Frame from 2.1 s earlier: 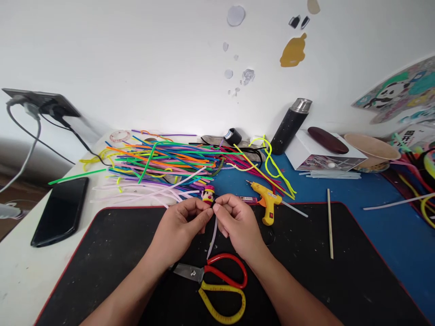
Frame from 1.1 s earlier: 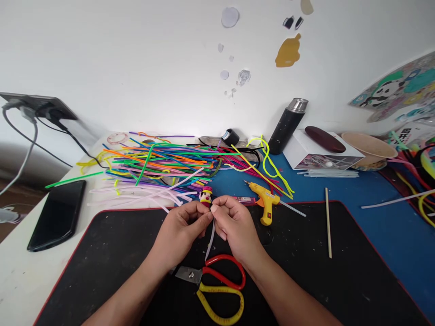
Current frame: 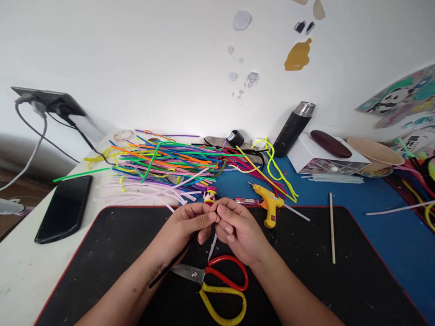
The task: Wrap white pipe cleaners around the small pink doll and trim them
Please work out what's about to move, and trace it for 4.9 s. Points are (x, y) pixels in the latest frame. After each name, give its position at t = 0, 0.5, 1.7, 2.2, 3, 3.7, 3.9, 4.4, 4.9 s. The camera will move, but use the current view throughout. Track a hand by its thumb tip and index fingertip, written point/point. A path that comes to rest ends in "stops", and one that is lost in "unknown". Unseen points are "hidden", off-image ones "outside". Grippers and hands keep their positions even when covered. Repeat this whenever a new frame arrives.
long black pipe cleaner: (178, 256) (177, 257) (174, 254) (176, 255) (173, 268) stops
left hand: (221, 213)/(217, 222) (222, 214)/(215, 225) (219, 218)/(214, 228) (220, 217)/(217, 229) (216, 208)/(207, 216) (217, 209)/(213, 218) (216, 207)/(211, 217) stops

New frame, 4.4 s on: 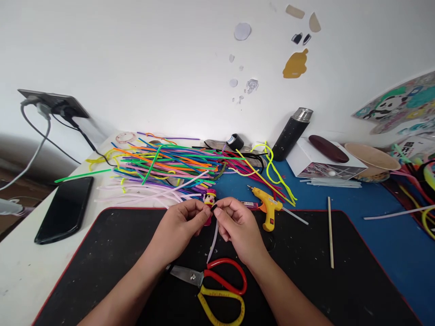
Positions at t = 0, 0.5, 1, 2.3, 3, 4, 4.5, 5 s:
scissors with red and yellow handles: (209, 283) (209, 283) (209, 283) (209, 283) (209, 283) (209, 277) (209, 291) (227, 280)
long black pipe cleaner: (170, 266) (171, 268) (173, 269) (174, 257) (172, 245) (166, 243) (158, 237) (158, 230)
left hand: (217, 209)/(207, 221) (216, 211)/(208, 219) (216, 210)/(207, 220) (221, 212)/(210, 224) (204, 199)/(198, 209) (198, 198)/(189, 206) (187, 191)/(179, 202) (183, 189)/(176, 199)
right hand: (214, 206)/(216, 210) (213, 209)/(215, 212) (213, 210)/(215, 212) (219, 204)/(216, 209) (208, 213)/(206, 219) (227, 298)/(212, 284) (226, 315)/(212, 295) (228, 306)/(217, 266)

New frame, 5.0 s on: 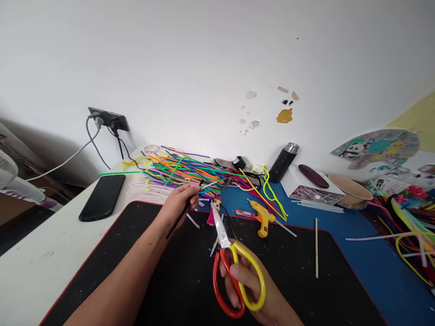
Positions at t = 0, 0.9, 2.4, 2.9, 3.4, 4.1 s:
scissors with red and yellow handles: (229, 254) (240, 205) (228, 221) (222, 228) (221, 229) (220, 232)
long black pipe cleaner: (182, 214) (194, 231) (183, 229) (183, 232) (185, 234) (182, 237)
left hand: (203, 186)/(195, 195) (225, 210)/(222, 215) (207, 186)/(200, 193) (209, 191)/(201, 198) (211, 197)/(203, 201) (208, 199)/(203, 204)
right hand: (230, 266)/(220, 249) (247, 199)/(234, 200) (230, 209)/(211, 216) (217, 220)/(205, 225) (212, 223)/(203, 228) (206, 229)/(205, 228)

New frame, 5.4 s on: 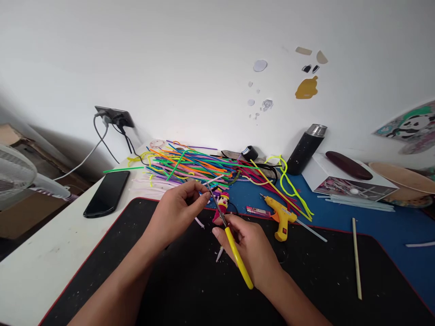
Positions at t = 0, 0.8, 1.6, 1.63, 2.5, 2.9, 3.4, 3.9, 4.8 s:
right hand: (212, 231)/(213, 227) (205, 239)/(211, 223) (198, 257)/(207, 220) (198, 257)/(208, 220) (196, 261)/(208, 221) (198, 260)/(209, 219) (202, 242)/(210, 225) (206, 239)/(211, 228) (197, 258)/(208, 217)

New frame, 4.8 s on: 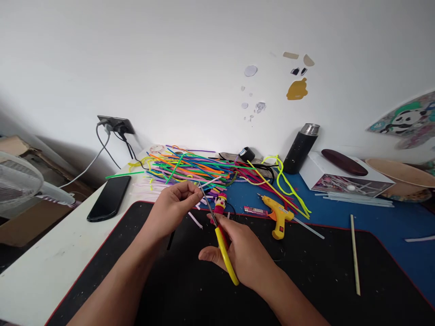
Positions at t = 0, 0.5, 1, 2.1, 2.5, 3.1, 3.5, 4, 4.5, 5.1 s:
scissors with red and yellow handles: (220, 233) (223, 234) (223, 233) (222, 233) (222, 233) (222, 235) (222, 234) (222, 234) (221, 235) (237, 219)
left hand: (207, 191)/(198, 199) (209, 195)/(202, 201) (209, 200)/(204, 204) (207, 201)/(204, 204) (208, 201)/(203, 204) (207, 202)/(203, 204) (207, 202)/(204, 205) (207, 202)/(204, 204) (208, 201)/(204, 204) (210, 199)/(208, 206)
right hand: (194, 256)/(206, 217) (202, 238)/(210, 232) (207, 235)/(213, 239) (210, 234)/(213, 236) (211, 234)/(213, 236) (213, 234)/(212, 236) (213, 233)/(213, 236) (213, 234)/(212, 236) (211, 234)/(211, 239) (222, 207)/(225, 218)

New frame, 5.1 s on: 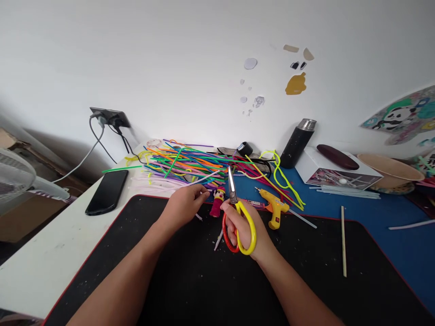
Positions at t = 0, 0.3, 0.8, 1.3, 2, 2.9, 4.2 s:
scissors with red and yellow handles: (236, 210) (234, 212) (231, 212) (227, 217) (204, 247) (203, 255) (200, 260)
small black pipe cleaner piece: hidden hidden hidden hidden (195, 173) (207, 183) (223, 204)
left hand: (209, 192)/(207, 199) (212, 196)/(209, 202) (211, 193)/(215, 190) (210, 184)/(212, 184) (196, 172)/(194, 177) (211, 180)/(205, 188) (227, 205)/(222, 211)
right hand: (222, 199)/(225, 210) (220, 202)/(221, 213) (217, 202)/(218, 213) (212, 211)/(213, 220) (208, 262)/(203, 246) (205, 269)/(198, 251) (223, 206)/(224, 206)

